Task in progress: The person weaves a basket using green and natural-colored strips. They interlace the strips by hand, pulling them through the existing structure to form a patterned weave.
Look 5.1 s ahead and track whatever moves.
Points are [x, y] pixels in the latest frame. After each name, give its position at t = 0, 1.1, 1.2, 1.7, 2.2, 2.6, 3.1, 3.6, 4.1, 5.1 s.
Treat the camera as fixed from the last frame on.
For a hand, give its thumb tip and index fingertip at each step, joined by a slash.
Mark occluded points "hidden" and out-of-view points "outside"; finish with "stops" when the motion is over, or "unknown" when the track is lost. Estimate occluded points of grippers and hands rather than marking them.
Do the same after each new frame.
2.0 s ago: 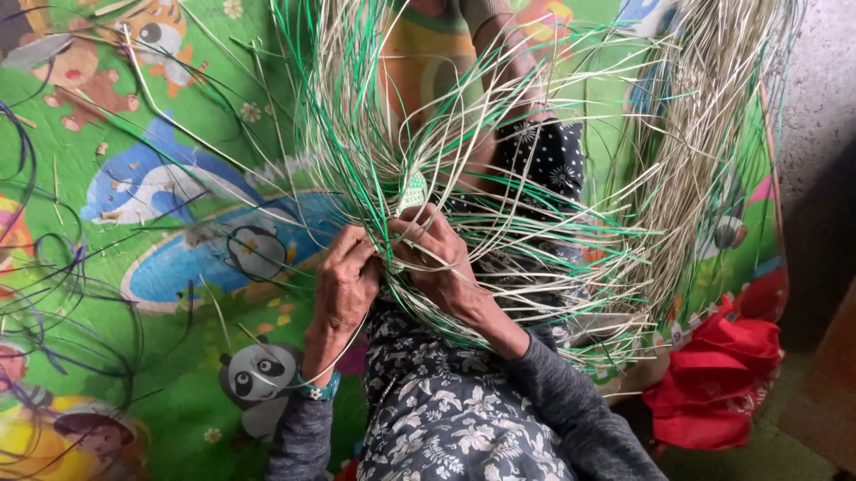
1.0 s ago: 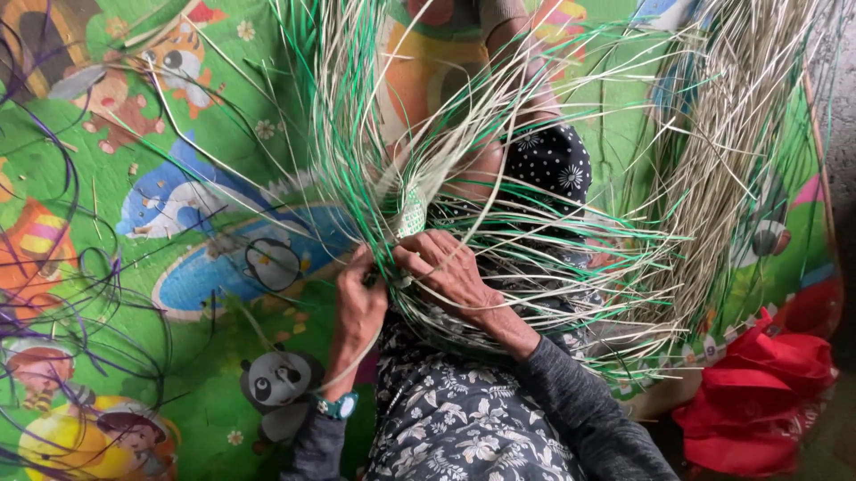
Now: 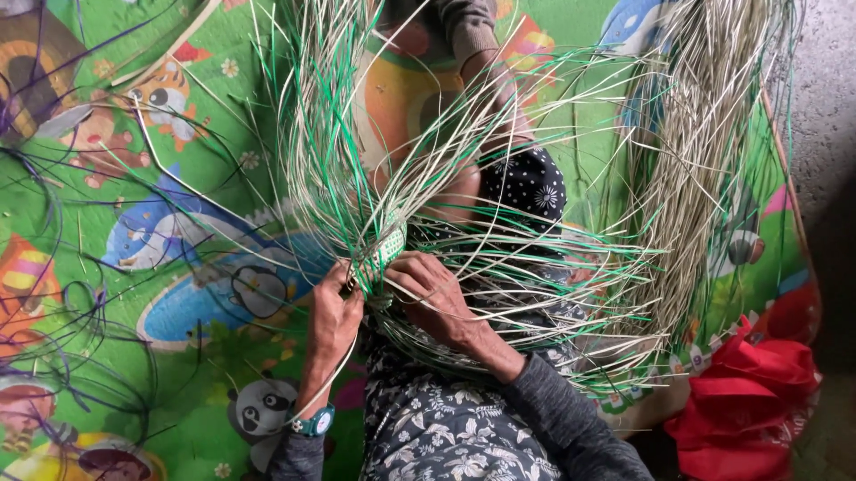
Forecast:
left hand: [362, 277]/[370, 273] [372, 277]/[369, 285] [370, 274]/[373, 278] [363, 270]/[363, 273] [354, 271]/[357, 284] [372, 270]/[370, 273] [377, 256]/[365, 253] [369, 260]/[361, 262] [325, 219]/[327, 219] [362, 268]/[363, 267]
right hand: [391, 286]/[380, 276] [352, 342]/[369, 266] [348, 325]/[365, 266] [381, 272]/[365, 260] [374, 278]/[375, 276] [352, 341]/[376, 265] [366, 311]/[366, 295] [613, 211]/[732, 223] [394, 336]/[392, 291] [374, 355]/[384, 279]

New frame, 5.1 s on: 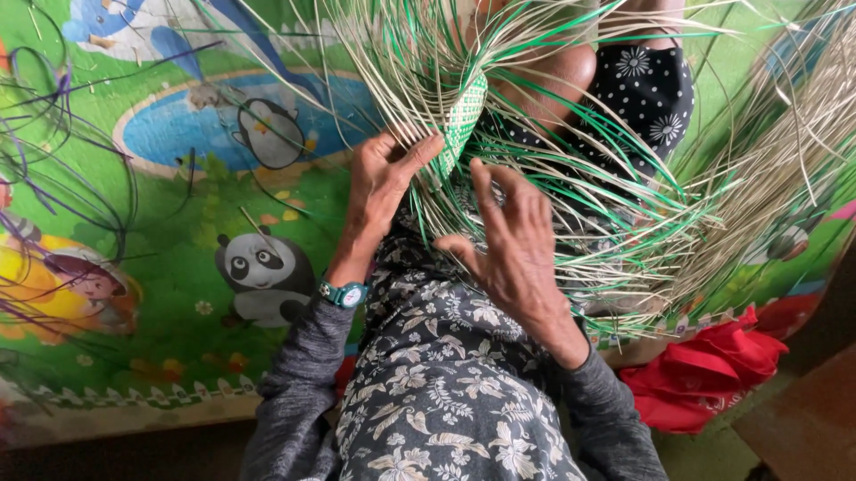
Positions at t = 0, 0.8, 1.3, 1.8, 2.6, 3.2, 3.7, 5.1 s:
green and natural partly woven basket: [459, 123] [465, 115] [472, 108] [462, 131] [444, 119] [463, 124] [458, 123] [452, 120]
left hand: [442, 138]/[437, 137] [445, 141]/[441, 141] [460, 144]/[447, 143] [440, 135]/[422, 125] [398, 138]/[395, 151] [421, 160]/[416, 174] [417, 162]/[415, 175] [413, 154]/[415, 169]
right hand: [431, 246]/[476, 162] [451, 154]/[438, 132] [450, 141]/[458, 141] [258, 369]/[230, 350] [490, 171]/[485, 169] [440, 190]/[417, 168] [467, 141]/[490, 111] [428, 186]/[410, 179]

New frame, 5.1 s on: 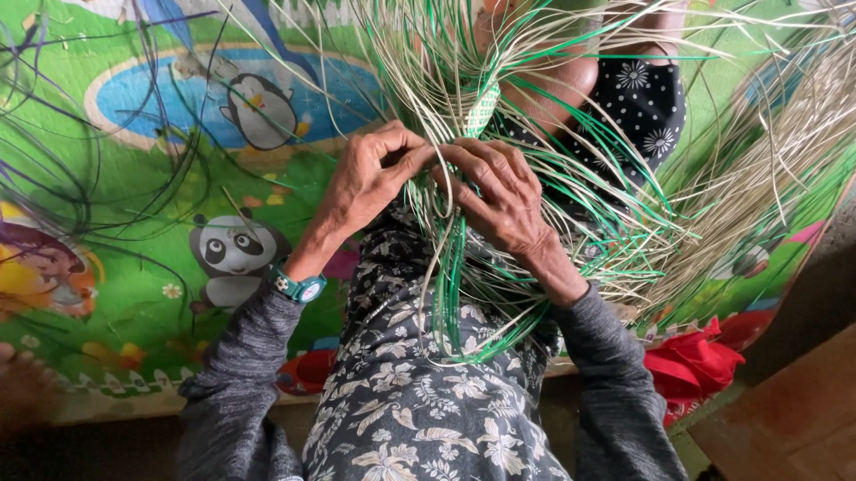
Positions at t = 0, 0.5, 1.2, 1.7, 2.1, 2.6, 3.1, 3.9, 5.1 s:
green and natural partly woven basket: [477, 118] [489, 100] [480, 126] [471, 130] stops
left hand: [433, 148]/[432, 163] [439, 164]/[434, 169] [436, 167]/[435, 174] [427, 157]/[432, 162] [438, 178]/[445, 181] [433, 164]/[433, 168] [445, 173]/[441, 174] [440, 162]/[436, 170] [447, 171]/[448, 176]
right hand: [449, 181]/[431, 173] [436, 151]/[444, 134] [438, 156]/[435, 159] [445, 181]/[444, 178] [433, 159]/[438, 165] [444, 173]/[445, 168] [444, 160]/[445, 169] [451, 171]/[452, 173] [455, 154]/[445, 155]

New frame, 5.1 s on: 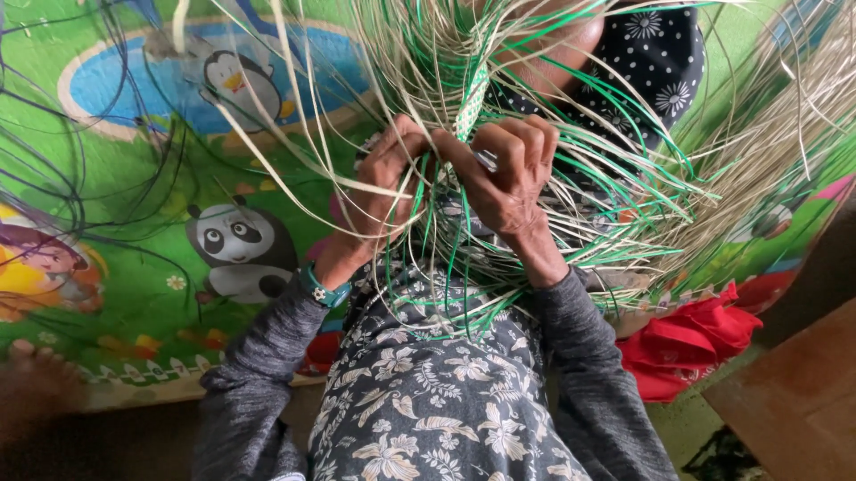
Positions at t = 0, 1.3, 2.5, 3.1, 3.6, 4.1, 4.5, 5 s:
green and natural partly woven basket: [468, 110] [465, 108] [457, 98] [451, 106] [466, 95] [462, 106] [444, 103] [447, 105]
left hand: [440, 153]/[442, 159] [443, 143]/[442, 146] [431, 123]/[430, 103] [421, 120]/[438, 98] unknown
right hand: [447, 134]/[436, 137] [468, 152]/[460, 148] [404, 185]/[412, 164] [420, 216]/[421, 199] [573, 316]/[534, 257] [702, 295]/[783, 325] [446, 210]/[451, 194] [430, 170]/[436, 169]

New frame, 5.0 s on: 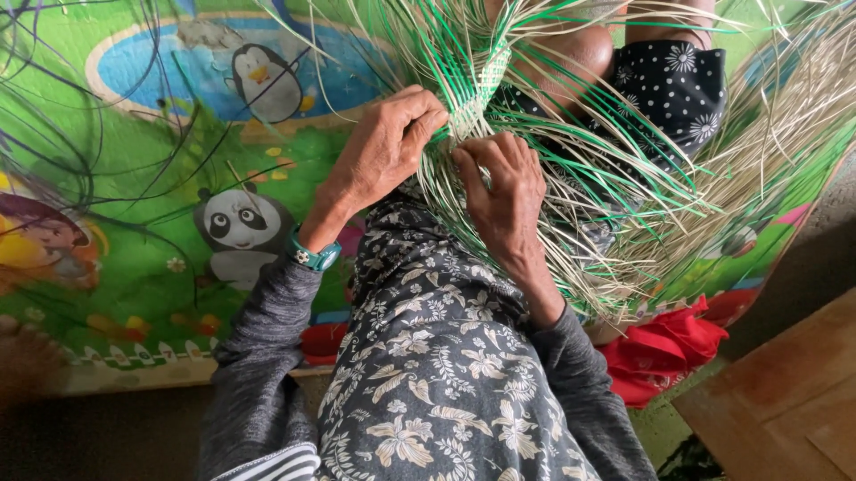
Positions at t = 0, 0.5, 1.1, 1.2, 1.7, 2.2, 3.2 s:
green and natural partly woven basket: [480, 91] [482, 71] [462, 101] [466, 99] [471, 107] [468, 107] [480, 91]
left hand: [443, 116]/[443, 126] [445, 117]/[447, 122] [422, 132]/[414, 145] [425, 132]/[416, 140] [457, 125]/[448, 133] [450, 128]/[436, 122] [459, 129]/[448, 117]
right hand: [458, 153]/[463, 153] [451, 90]/[449, 107] outside [534, 62]/[532, 71] [449, 164]/[454, 179] [454, 161]/[455, 165] [479, 132]/[457, 115]

